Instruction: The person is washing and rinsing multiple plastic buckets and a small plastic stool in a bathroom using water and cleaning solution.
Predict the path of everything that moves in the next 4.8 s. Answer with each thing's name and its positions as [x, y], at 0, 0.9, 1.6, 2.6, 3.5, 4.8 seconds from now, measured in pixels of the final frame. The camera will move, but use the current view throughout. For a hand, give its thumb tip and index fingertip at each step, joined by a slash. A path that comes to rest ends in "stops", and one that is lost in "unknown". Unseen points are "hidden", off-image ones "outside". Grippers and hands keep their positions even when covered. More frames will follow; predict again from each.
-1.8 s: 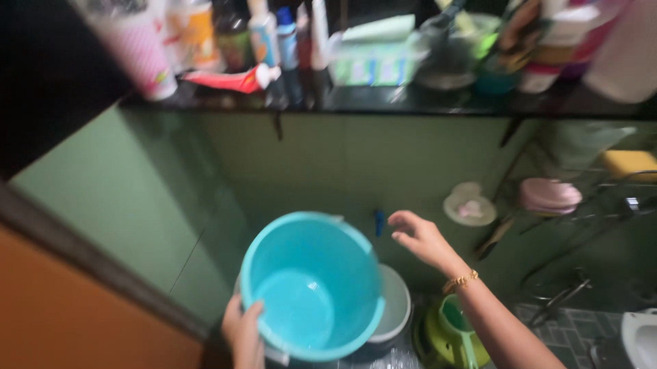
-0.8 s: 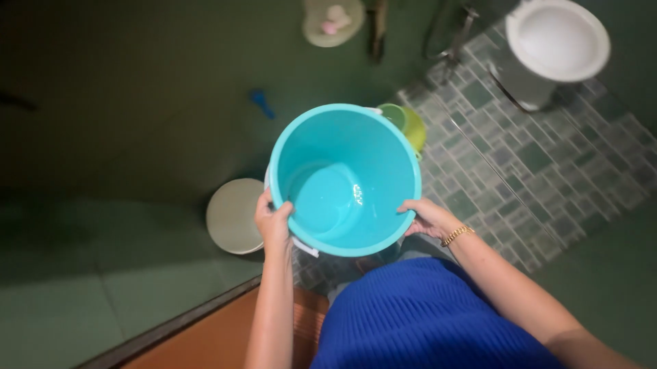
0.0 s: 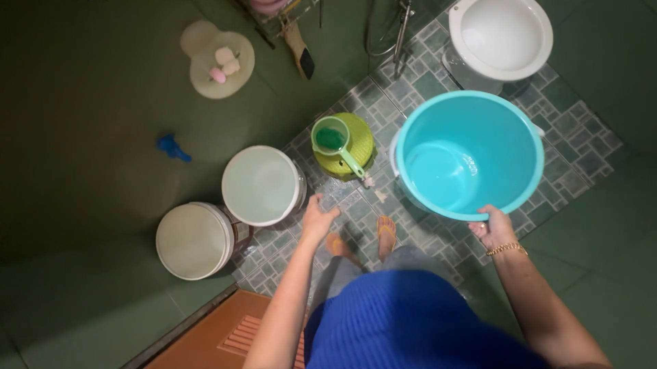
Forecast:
turquoise plastic bucket: [469, 156] [443, 137] [438, 151] hidden hidden hidden
left hand: [339, 210]/[320, 194] [358, 181]/[339, 160] [355, 192]/[333, 170] outside outside outside
right hand: [480, 207]/[477, 208] [435, 170]/[432, 170] [441, 167]/[440, 169] [76, 219]/[62, 210] outside outside

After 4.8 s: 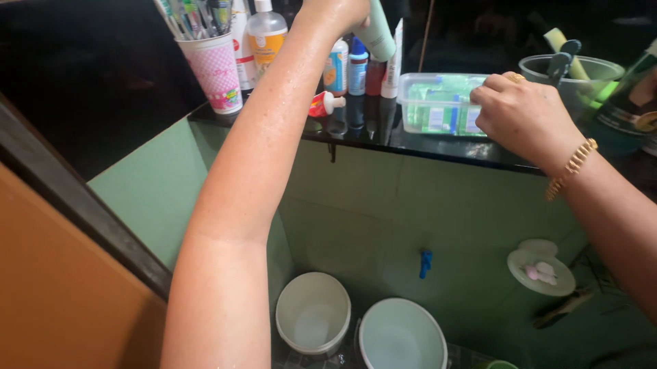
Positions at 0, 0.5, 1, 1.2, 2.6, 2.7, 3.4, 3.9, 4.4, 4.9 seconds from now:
mint green tube: [379, 31] [444, 61] [432, 71] [429, 72] [424, 72] stops
clear plastic box of green sachets: [446, 105] [493, 126] [509, 131] [509, 133] [508, 140] [517, 141] [441, 143] [281, 145] [275, 126] [336, 114]
red toothpaste tube: [322, 104] [322, 104] [322, 104] [322, 104] [322, 104] [322, 104] [303, 100] [140, 99] [159, 94] [326, 86]
left hand: [367, 22]/[361, 7] [457, 21]/[460, 25] [450, 32]/[452, 35] [445, 32]/[448, 36] [396, 43]/[400, 29] [363, 71]/[370, 61] [317, 104]/[319, 105] [134, 106]/[142, 91] [147, 104]/[156, 88] [313, 112]/[325, 95]
right hand: [483, 116]/[481, 107] [555, 134]/[551, 126] [578, 147]/[576, 133] [578, 148]/[576, 133] [566, 155]/[566, 147] [560, 156]/[559, 148] [486, 156]/[488, 149] [311, 147]/[313, 141] [296, 130]/[298, 126] [508, 56]/[500, 50]

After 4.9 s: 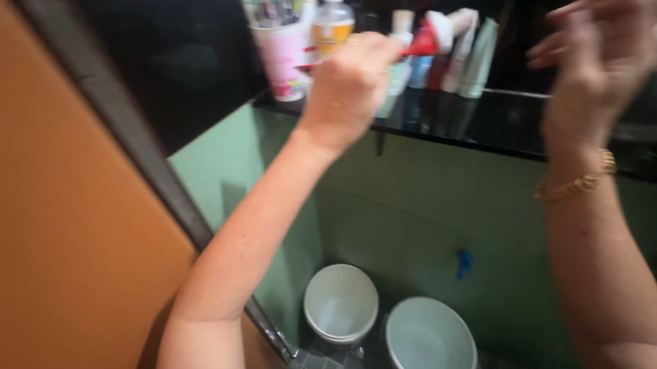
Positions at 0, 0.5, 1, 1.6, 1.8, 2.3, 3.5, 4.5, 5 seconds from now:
red toothpaste tube: [395, 48] [502, 107] [491, 113] [466, 109] stops
clear plastic cup holding a sponge: outside outside outside outside outside [579, 68] outside stops
left hand: [385, 63]/[398, 47] [521, 117]/[522, 118] [527, 111]/[528, 109] outside/[650, 47] outside/[643, 59] [554, 92]/[542, 47] outside outside outside
right hand: [574, 25]/[566, 20] outside outside outside outside [571, 119]/[564, 118] outside outside outside

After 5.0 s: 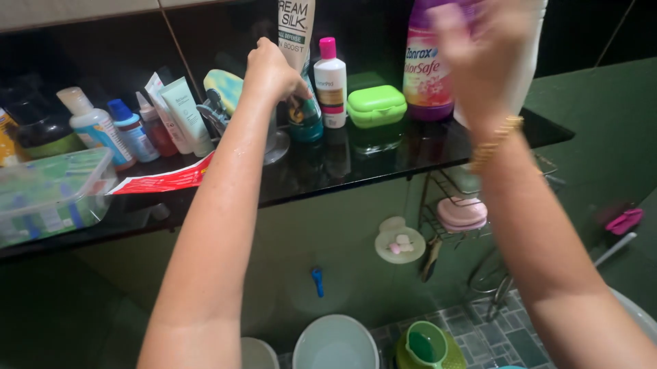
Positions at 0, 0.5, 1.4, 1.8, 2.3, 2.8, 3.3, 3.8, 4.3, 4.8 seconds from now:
Cream Silk conditioner tube: [298, 67] [350, 50] stops
white spray bottle: [524, 62] [525, 65] [617, 46] [587, 48] [506, 54] [461, 41] [445, 52] [440, 46] [463, 42] [463, 42]
purple bleach bottle with red cap: [429, 62] [429, 62] [479, 41] [466, 52] [482, 31] [458, 14] [404, 7] [386, 26] [388, 39] [368, 58]
lime green soap case: [376, 106] [376, 106] [376, 106] [376, 106] [376, 106] [376, 106] [376, 106] [376, 106] [399, 89] [393, 93]
left hand: [308, 90]/[266, 51] [380, 50]/outside [454, 74]/[415, 43] [470, 65]/[411, 41] [422, 0]/[405, 2] [325, 28]/outside [322, 74]/[306, 37] [330, 90]/[316, 60] [324, 83]/[305, 47] [310, 87]/[292, 52]
right hand: [444, 15]/outside [526, 70]/[544, 62] [615, 49]/[634, 39] [591, 46]/[615, 35] [496, 51]/[517, 31] [465, 39]/[470, 23] [453, 70]/[463, 68] [450, 62]/[449, 64] [373, 102]/[382, 76] [371, 124]/[372, 84]

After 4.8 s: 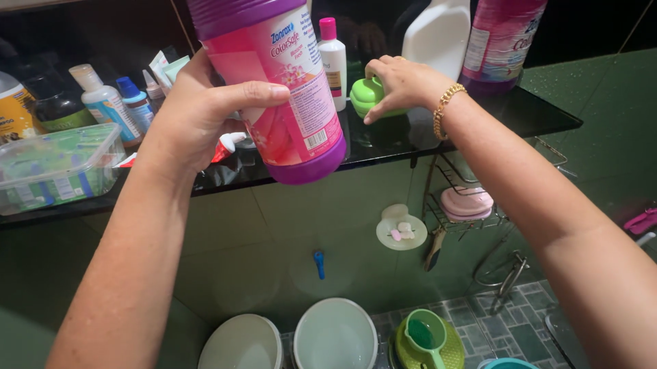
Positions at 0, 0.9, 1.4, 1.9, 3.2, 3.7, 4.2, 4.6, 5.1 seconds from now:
small white bottle with pink cap: [332, 66] [351, 74] [344, 74] [356, 90] stops
purple bleach bottle with red cap: [275, 82] [220, 99] [208, 106] [238, 111] [300, 203] [332, 330] [309, 360] outside outside
lime green soap case: [374, 97] [389, 108] [389, 108] [396, 108] [350, 99] stops
left hand: [281, 92]/[268, 53] [209, 109]/[206, 72] [205, 122]/[202, 75] [236, 132]/[233, 87] [296, 295]/[299, 220] outside/[320, 300] outside/[272, 340] outside unknown
right hand: [368, 122]/[372, 79] [342, 42]/[357, 33] [339, 43]/[339, 33] [412, 127]/[393, 93] [431, 160]/[414, 145] [365, 305]/[361, 250] [322, 343]/[326, 315] outside/[269, 344] outside

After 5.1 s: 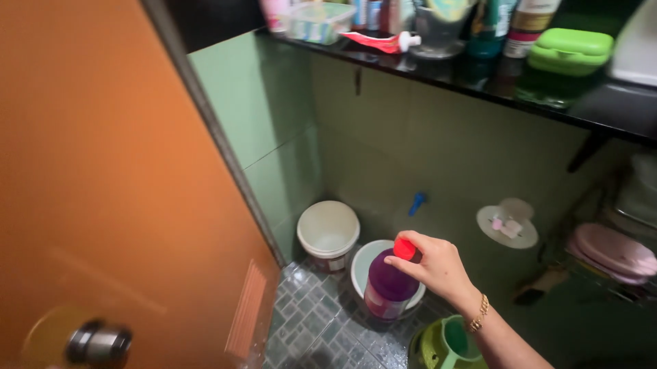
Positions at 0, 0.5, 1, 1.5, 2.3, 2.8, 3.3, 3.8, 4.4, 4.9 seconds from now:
purple bleach bottle with red cap: [392, 281] [330, 307] [307, 325] [294, 337] outside outside outside outside outside outside
orange door with metal knob: [113, 195] [31, 266] [45, 267] [45, 267] [127, 282] [122, 295] [312, 201] [282, 221] [251, 242] [251, 242]
left hand: [92, 323]/[50, 331] outside [275, 347]/[248, 309] [314, 347]/[288, 306] outside outside outside outside/[191, 361] outside outside/[78, 356]
right hand: [388, 260]/[398, 242] [327, 285]/[337, 263] [303, 307]/[312, 282] [282, 339]/[284, 305] outside/[92, 357] outside [377, 219]/[379, 222] unknown

